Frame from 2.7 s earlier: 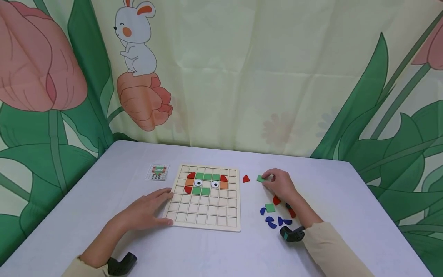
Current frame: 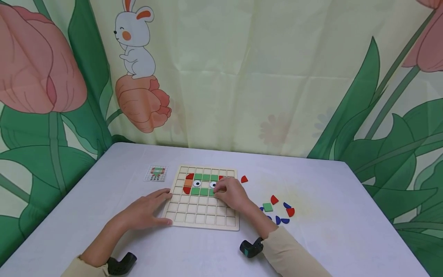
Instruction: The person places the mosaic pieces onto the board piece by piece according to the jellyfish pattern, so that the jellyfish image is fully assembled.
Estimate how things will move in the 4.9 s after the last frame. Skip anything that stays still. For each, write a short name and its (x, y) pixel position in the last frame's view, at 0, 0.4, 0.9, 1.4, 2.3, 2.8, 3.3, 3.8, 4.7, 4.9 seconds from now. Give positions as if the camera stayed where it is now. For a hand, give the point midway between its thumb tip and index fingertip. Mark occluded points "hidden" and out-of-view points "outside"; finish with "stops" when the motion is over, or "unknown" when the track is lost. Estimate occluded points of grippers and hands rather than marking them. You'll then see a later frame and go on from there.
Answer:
right hand: (215, 194) (215, 194) (224, 193) (236, 193) (274, 191) (289, 203) (292, 213) (291, 214) (288, 212) (288, 211)

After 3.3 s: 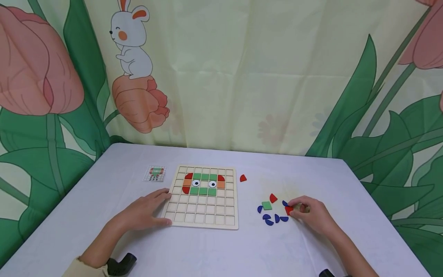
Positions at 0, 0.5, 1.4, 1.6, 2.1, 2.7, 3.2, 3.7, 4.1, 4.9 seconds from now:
red quarter-circle tile: (289, 210) (288, 211) (286, 208) (285, 208) (279, 205) (254, 200) (241, 196) (228, 194) (222, 192) (219, 192)
right hand: (291, 211) (290, 213) (286, 210) (286, 209) (282, 203) (256, 197) (243, 194) (229, 192) (223, 190) (222, 191)

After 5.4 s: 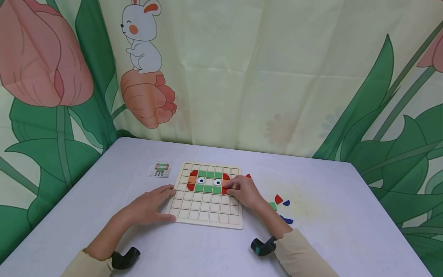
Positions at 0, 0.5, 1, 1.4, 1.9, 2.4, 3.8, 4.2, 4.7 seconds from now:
red quarter-circle tile: (278, 199) (278, 199) (278, 199) (278, 199) (278, 200) (276, 199) (254, 198) (241, 198) (230, 199)
right hand: (227, 190) (241, 192) (266, 194) (282, 197) (281, 200) (279, 201) (256, 199) (244, 199) (232, 201)

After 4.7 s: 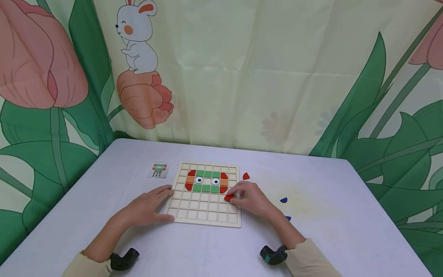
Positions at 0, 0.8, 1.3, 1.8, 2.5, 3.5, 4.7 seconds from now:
red quarter-circle tile: (228, 198) (218, 197) (216, 197) stops
right hand: (230, 200) (220, 198) (219, 198) (215, 200) (216, 199) (250, 193) (271, 205)

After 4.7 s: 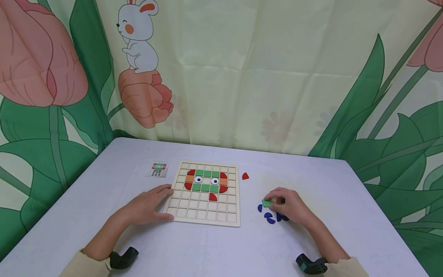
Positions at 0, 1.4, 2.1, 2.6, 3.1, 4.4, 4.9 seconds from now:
green square tile: (267, 203) (238, 196) (231, 190) (226, 191) (213, 197) (204, 195) (204, 196)
right hand: (270, 205) (240, 198) (232, 191) (227, 193) (216, 199) (209, 196) (226, 192)

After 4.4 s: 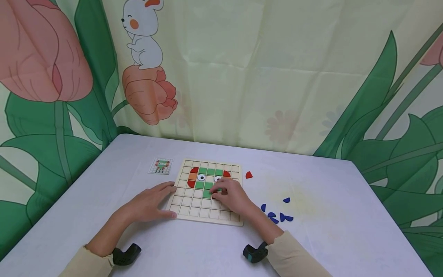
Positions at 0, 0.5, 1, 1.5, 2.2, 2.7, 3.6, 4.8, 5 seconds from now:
red quarter-circle tile: (248, 175) (248, 175) (248, 175) (249, 175) (249, 179) (244, 181) (214, 194) (201, 194) (197, 194)
right hand: (212, 195) (229, 191) (249, 183) (253, 178) (252, 180) (247, 183) (217, 195) (204, 196) (201, 196)

